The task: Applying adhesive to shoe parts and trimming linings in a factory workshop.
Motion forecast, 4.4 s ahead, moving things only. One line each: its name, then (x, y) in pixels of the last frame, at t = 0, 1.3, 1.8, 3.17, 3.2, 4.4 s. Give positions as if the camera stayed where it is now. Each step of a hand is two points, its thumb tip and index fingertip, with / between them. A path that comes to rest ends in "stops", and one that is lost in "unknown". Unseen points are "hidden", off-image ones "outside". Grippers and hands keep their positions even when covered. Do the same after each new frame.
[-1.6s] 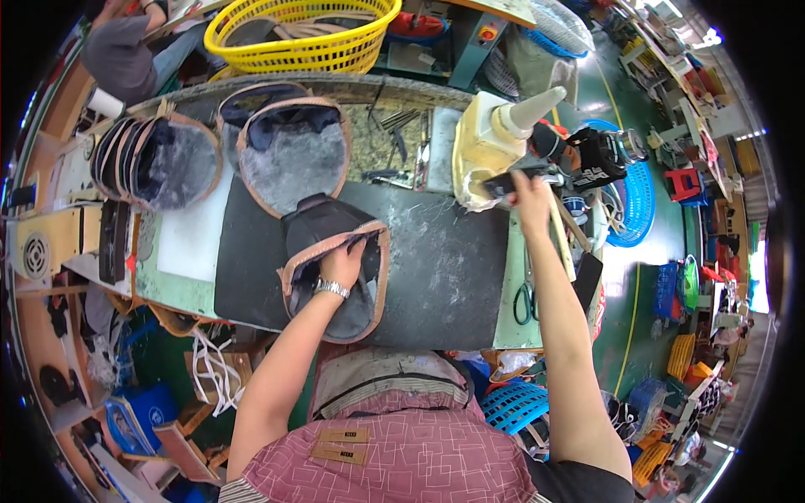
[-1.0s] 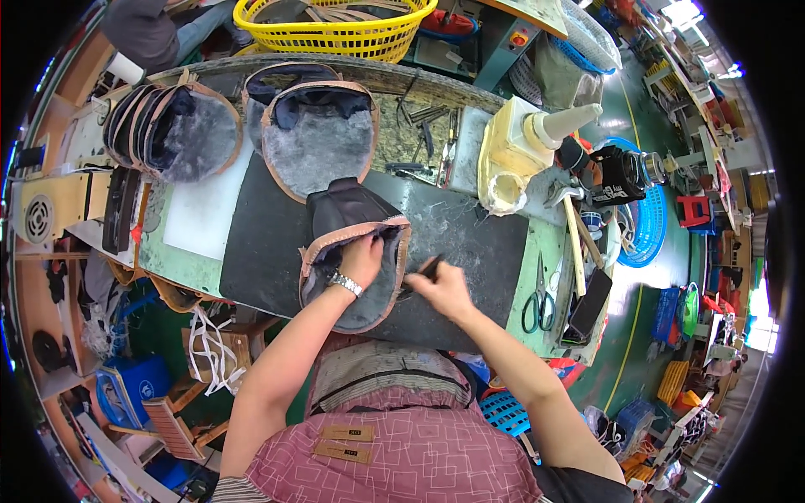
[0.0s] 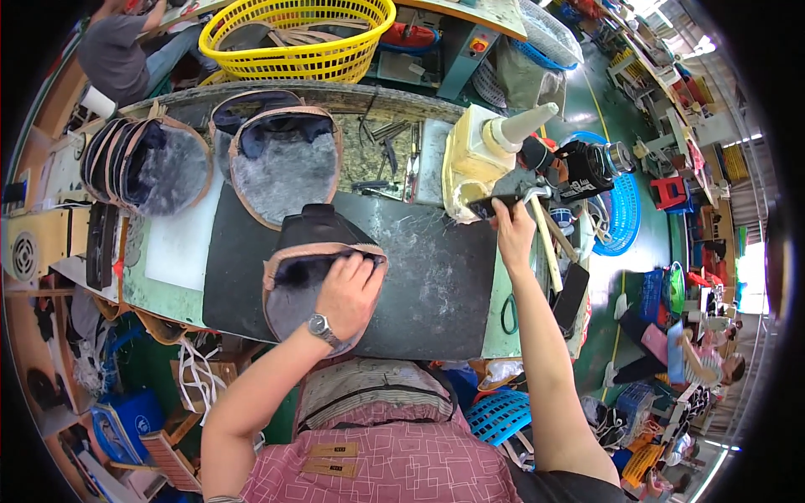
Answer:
black-handled glue brush: (493, 205) (333, 306) (329, 304) hidden hidden (418, 236)
black fur-lined shoe upper: (322, 277) (321, 267) (343, 257) (183, 180) stops
black fur-lined shoe upper: (286, 163) (286, 163) (286, 163) (311, 245) (312, 256) (335, 265)
left hand: (364, 288)/(368, 268) (307, 286)/(297, 281) (313, 270)/(309, 268) (223, 174)/(223, 146) (236, 189)/(236, 163) (377, 288)/(378, 276)
right hand: (494, 203)/(496, 204) (336, 280)/(338, 286) (315, 315)/(325, 303) (353, 197)/(349, 189) (353, 206)/(349, 198) (396, 256)/(391, 248)

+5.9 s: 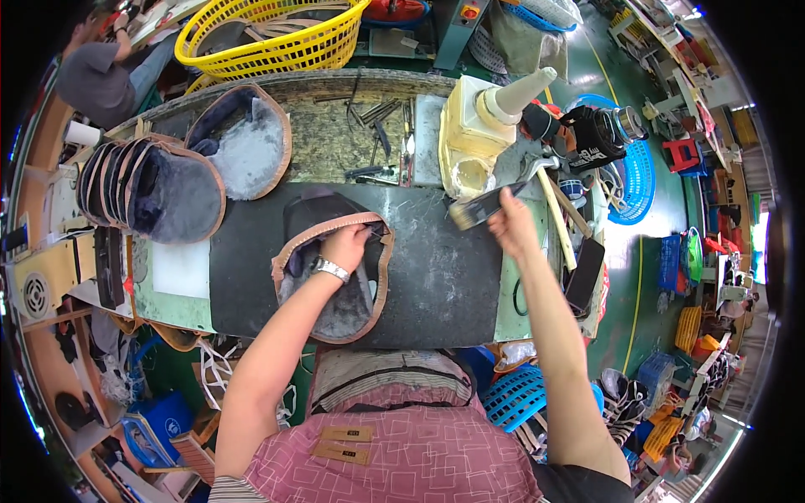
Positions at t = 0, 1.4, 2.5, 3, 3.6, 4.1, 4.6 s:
black-handled glue brush: (484, 207) (489, 199) (330, 292) (342, 302) (346, 291) (477, 163) (469, 165)
black fur-lined shoe upper: (332, 267) (333, 259) (328, 253) (330, 251) (349, 254) (335, 227) (332, 234)
left hand: (369, 230)/(366, 225) (379, 278)/(383, 256) (305, 274)/(301, 262) (324, 269)/(312, 256) (336, 270)/(326, 261) (330, 284)/(331, 267) (333, 269)/(321, 246)
right hand: (500, 190)/(495, 204) (482, 199)/(485, 198) (329, 271)/(334, 274) (347, 269)/(350, 270) (368, 280)/(370, 275) (466, 175)/(485, 158) (351, 243)/(354, 241)

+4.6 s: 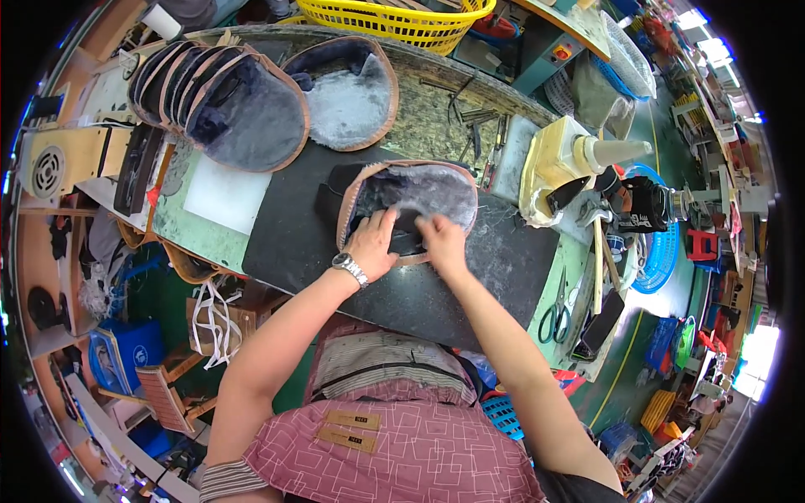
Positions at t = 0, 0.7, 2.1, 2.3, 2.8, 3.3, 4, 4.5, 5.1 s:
black-handled glue brush: (566, 195) (566, 195) (566, 195) (566, 195) (558, 236) (391, 278) (399, 57) hidden hidden
black fur-lined shoe upper: (402, 211) (399, 213) (396, 219) (387, 225) (392, 228) (405, 232) (324, 155) (257, 111) (270, 93)
black fur-lined shoe upper: (345, 94) (345, 94) (345, 94) (345, 94) (345, 94) (345, 94) (345, 94) (363, 95) (379, 239)
left hand: (393, 246)/(390, 219) (404, 246)/(370, 238) (367, 251)/(370, 231) (363, 255)/(367, 239) (370, 226)/(365, 219) (379, 233)/(374, 230) (233, 135)/(231, 107) (192, 87)/(189, 59) (408, 282)/(407, 266)
right hand: (418, 226)/(420, 225) (418, 245)/(414, 231) (382, 283)/(380, 249) (480, 247)/(490, 233) (573, 229)/(566, 238) (383, 279)/(396, 270) (398, 69)/(410, 61) (396, 51)/(395, 47) (435, 214)/(432, 202)

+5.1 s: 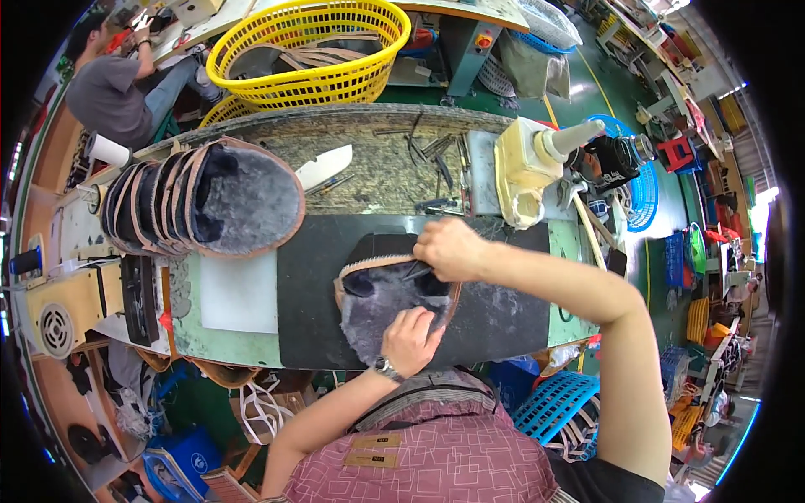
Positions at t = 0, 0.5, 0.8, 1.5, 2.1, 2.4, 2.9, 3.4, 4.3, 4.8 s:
black-handled glue brush: hidden hidden (458, 279) (540, 202) (461, 328) (514, 281) (511, 275) (553, 248) (558, 208) (507, 299)
black fur-lined shoe upper: (394, 299) (397, 296) (396, 294) (393, 295) (396, 298) (403, 294) (396, 302) (367, 300) (396, 298) (418, 265)
left hand: (434, 328)/(428, 315) (437, 328)/(437, 308) (445, 310)/(441, 294) (431, 282)/(423, 278) (430, 283)/(424, 276) (439, 275)/(438, 265) (444, 304)/(436, 288) (354, 257)/(362, 235) (373, 332)/(374, 304) (397, 292)/(401, 276)
right hand: (436, 263)/(429, 253) (446, 279)/(445, 275) (455, 289)/(447, 279) (541, 198)/(543, 206) (445, 324)/(456, 314) (505, 275)/(507, 277) (500, 279)/(508, 274) (552, 243)/(552, 241) (559, 201)/(558, 212) (532, 258)/(519, 273)

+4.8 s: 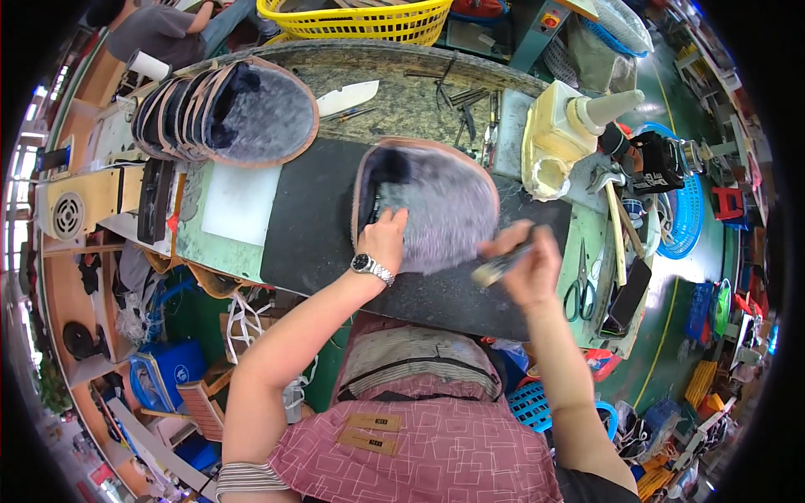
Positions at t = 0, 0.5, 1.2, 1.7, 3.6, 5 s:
black-handled glue brush: (503, 262) (422, 274) (448, 276) (478, 282) (543, 175) hidden
black fur-lined shoe upper: (425, 207) (410, 240) (421, 235) (423, 238) (400, 254) (287, 112)
left hand: (392, 227)/(401, 211) (374, 264)/(379, 245) (398, 255)/(393, 249) (404, 286)/(407, 260) (404, 287)/(406, 288) (230, 114)/(225, 96)
right hand: (543, 224)/(524, 237) (417, 258)/(414, 261) (441, 282)/(447, 274) (476, 271)/(481, 269) (418, 301)/(422, 302) (305, 88)/(309, 76)

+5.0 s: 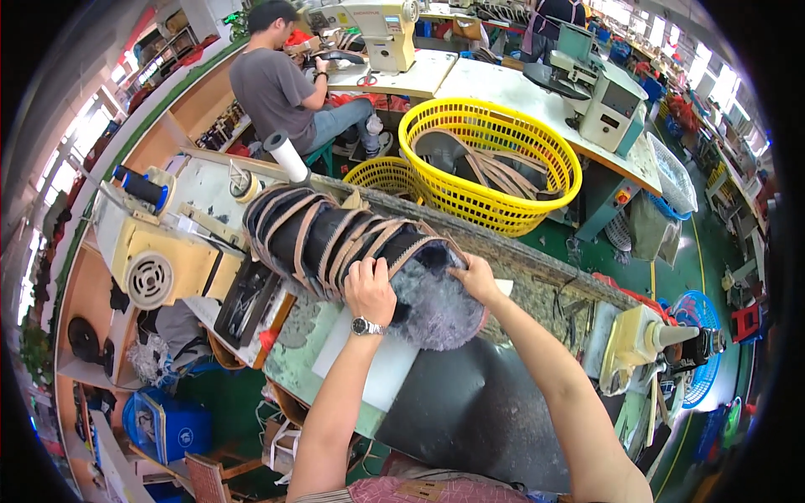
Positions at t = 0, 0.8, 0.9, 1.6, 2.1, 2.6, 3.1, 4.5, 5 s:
black fur-lined shoe upper: (434, 296) (437, 263) (437, 263) hidden hidden hidden hidden (461, 272) (479, 294)
nested stack of fur-lined shoe uppers: (327, 245) (337, 238) (341, 236) hidden hidden hidden hidden (361, 265) (393, 290)
nested stack of black tan-edged shoe uppers: hidden hidden hidden outside outside outside outside (533, 344) (528, 353)
left hand: (382, 279)/(383, 260) (395, 252)/(401, 225) (400, 244)/(405, 218) (616, 382)/(626, 356) outside outside outside (443, 318)/(448, 292) (502, 414)/(497, 392)
right hand: (448, 270)/(451, 257) (451, 246)/(459, 234) (454, 251)/(463, 236) outside outside outside outside outside outside

